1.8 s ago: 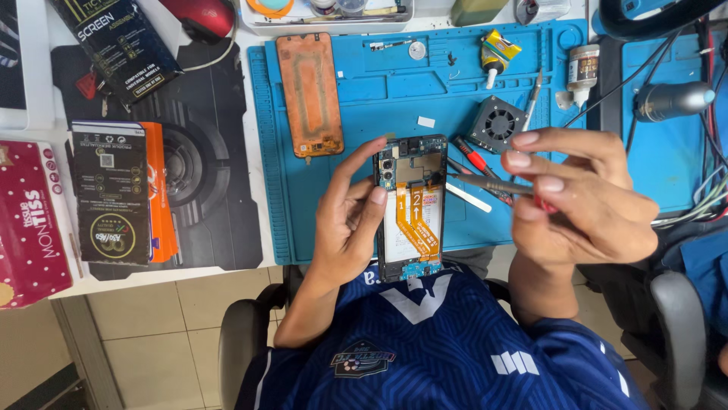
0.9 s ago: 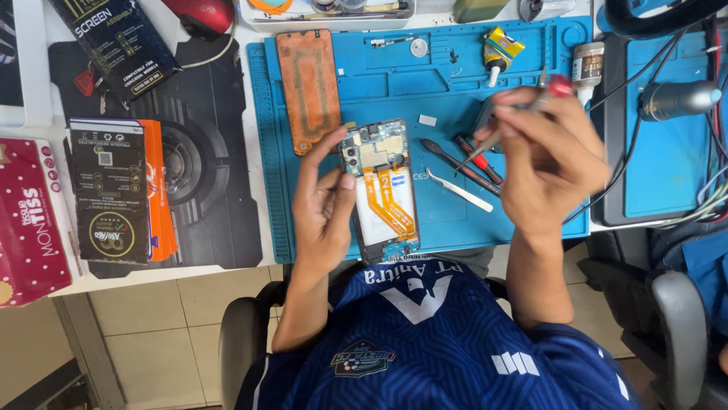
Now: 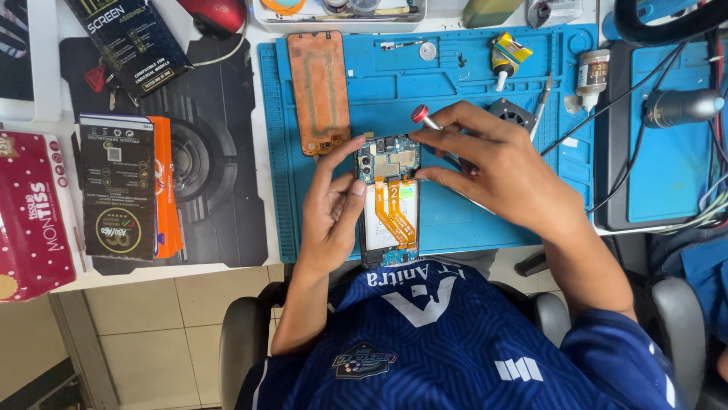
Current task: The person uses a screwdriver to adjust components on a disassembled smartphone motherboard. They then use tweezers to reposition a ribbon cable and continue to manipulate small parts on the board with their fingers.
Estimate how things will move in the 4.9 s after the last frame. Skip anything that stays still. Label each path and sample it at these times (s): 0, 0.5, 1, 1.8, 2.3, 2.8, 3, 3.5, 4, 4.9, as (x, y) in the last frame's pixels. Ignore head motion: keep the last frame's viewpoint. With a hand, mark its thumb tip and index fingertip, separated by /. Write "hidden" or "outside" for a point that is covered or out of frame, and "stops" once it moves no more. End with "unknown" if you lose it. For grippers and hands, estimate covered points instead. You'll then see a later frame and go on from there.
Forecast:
disassembled smartphone with orange ribbon cables: (389, 200) (390, 198) (390, 191) (395, 196) (395, 197) (395, 197) (396, 198) (394, 202) (396, 211) (399, 215)
silver screwdriver with red cap: (446, 143) (444, 136) (491, 137) (492, 146) (493, 152) (487, 160) (492, 156) (467, 157) (412, 183) (416, 173)
left hand: (365, 183)/(358, 139) (367, 182)/(360, 140) (366, 181)/(359, 140) (372, 184)/(363, 141) (371, 184)/(362, 140) (369, 183)/(361, 141) (370, 184)/(362, 142) (369, 185)/(363, 142) (372, 188)/(370, 144) (381, 190)/(383, 146)
right hand: (423, 180)/(416, 137) (425, 177)/(415, 134) (475, 137)/(500, 103) (468, 147)/(504, 140) (474, 151)/(516, 147) (465, 163)/(518, 160) (472, 157)/(539, 151) (443, 180)/(431, 164) (459, 191)/(437, 180) (459, 185)/(442, 168)

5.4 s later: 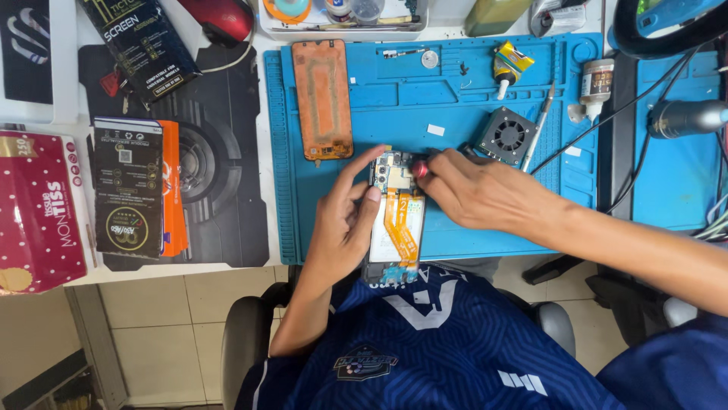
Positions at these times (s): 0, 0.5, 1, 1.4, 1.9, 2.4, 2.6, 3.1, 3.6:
disassembled smartphone with orange ribbon cables: (397, 216) (392, 220) (391, 200) (383, 195) stops
silver screwdriver with red cap: (419, 170) (415, 184) (474, 144) (456, 155) (443, 154) (440, 155) (437, 155) (438, 145) (438, 138)
left hand: (379, 190)/(379, 147) (377, 190)/(382, 149) (375, 180)/(375, 139) (367, 167)/(366, 130) (366, 170)/(364, 134) stops
right hand: (446, 183)/(435, 165) (438, 189)/(430, 179) (470, 147)/(460, 135) (451, 152)/(478, 131) (441, 153)/(464, 130) (439, 151)/(462, 128) (432, 156)/(457, 120) (455, 138)/(457, 103) (441, 136)/(460, 87)

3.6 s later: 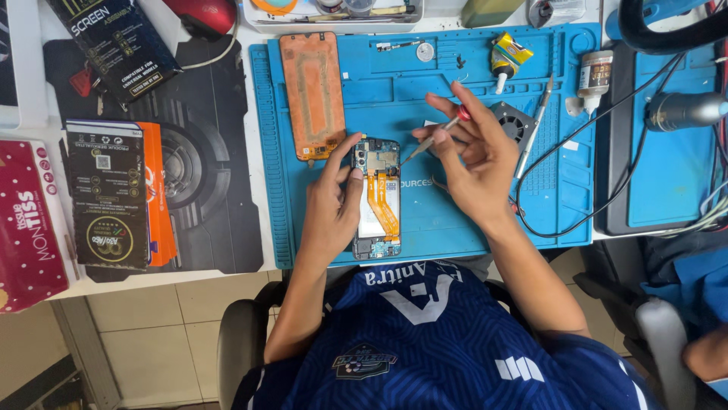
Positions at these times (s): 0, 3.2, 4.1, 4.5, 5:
silver screwdriver with red cap: (435, 138) hidden (461, 144) (474, 133) (407, 77)

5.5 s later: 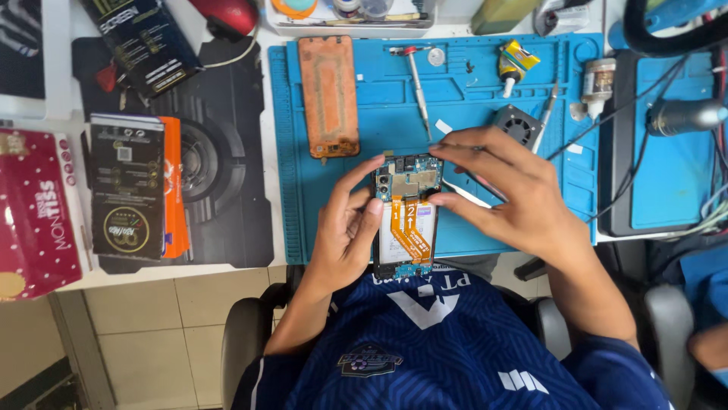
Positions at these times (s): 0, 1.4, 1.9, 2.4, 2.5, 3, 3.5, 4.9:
left hand: (379, 203)/(375, 159) (390, 208)/(385, 164) (388, 206)/(384, 162) (392, 209)/(392, 166) (393, 210)/(392, 166) (393, 213)/(384, 165) (394, 212)/(389, 165) (390, 210)/(396, 180)
right hand: (437, 200)/(439, 152) (438, 201)/(446, 164) (436, 199)/(445, 157) (439, 202)/(453, 164) (440, 202)/(453, 167) (426, 213)/(425, 165) (432, 185)/(434, 172) (445, 212)/(445, 176)

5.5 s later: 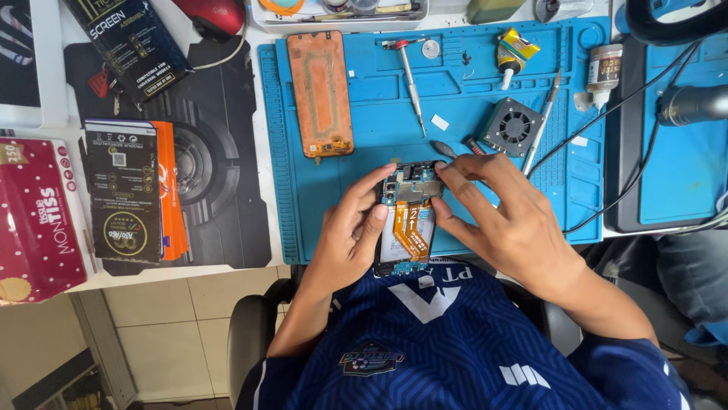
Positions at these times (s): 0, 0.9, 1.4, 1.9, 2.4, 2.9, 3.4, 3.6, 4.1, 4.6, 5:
disassembled smartphone with orange ribbon cables: (407, 218) (409, 222) (410, 226) (412, 225) (415, 226) (415, 225) (414, 226) (413, 226) (411, 228) (410, 231) (411, 234)
left hand: (386, 207)/(387, 167) (388, 210)/(386, 173) (389, 214)/(391, 177) (391, 214)/(394, 182) (394, 216)/(397, 182) (393, 216)/(394, 185) (391, 213)/(393, 179) (390, 213)/(391, 177) (393, 217)/(392, 173) (393, 217)/(392, 176) (395, 223)/(392, 180)
right hand: (435, 205)/(440, 167) (436, 205)/(440, 176) (442, 216)/(451, 181) (445, 218)/(447, 181) (448, 217)/(453, 182) (448, 218)/(456, 181) (447, 218)/(455, 185) (446, 213)/(452, 181) (443, 221)/(450, 186) (440, 218)/(446, 185) (443, 223)/(451, 193)

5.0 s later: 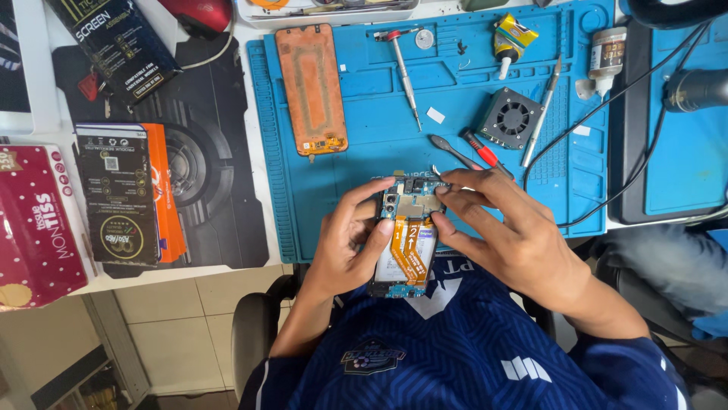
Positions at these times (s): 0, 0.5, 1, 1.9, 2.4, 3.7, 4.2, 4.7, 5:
disassembled smartphone with orange ribbon cables: (406, 235) (414, 254) (421, 273) (426, 289) (425, 283) (419, 239) (416, 230) (412, 226) (411, 219)
left hand: (390, 223)/(386, 179) (391, 243)/(388, 198) (398, 264)/(397, 219) (399, 286)/(398, 251) (398, 280)/(395, 239) (403, 231)/(400, 188) (398, 222)/(392, 178) stops
right hand: (437, 224)/(444, 193) (445, 244)/(465, 203) (468, 240)/(479, 224) (467, 259)/(473, 242) (462, 266)/(475, 219) (453, 201)/(461, 190) (446, 221)/(453, 179) (448, 210)/(454, 179) (444, 207)/(454, 176)

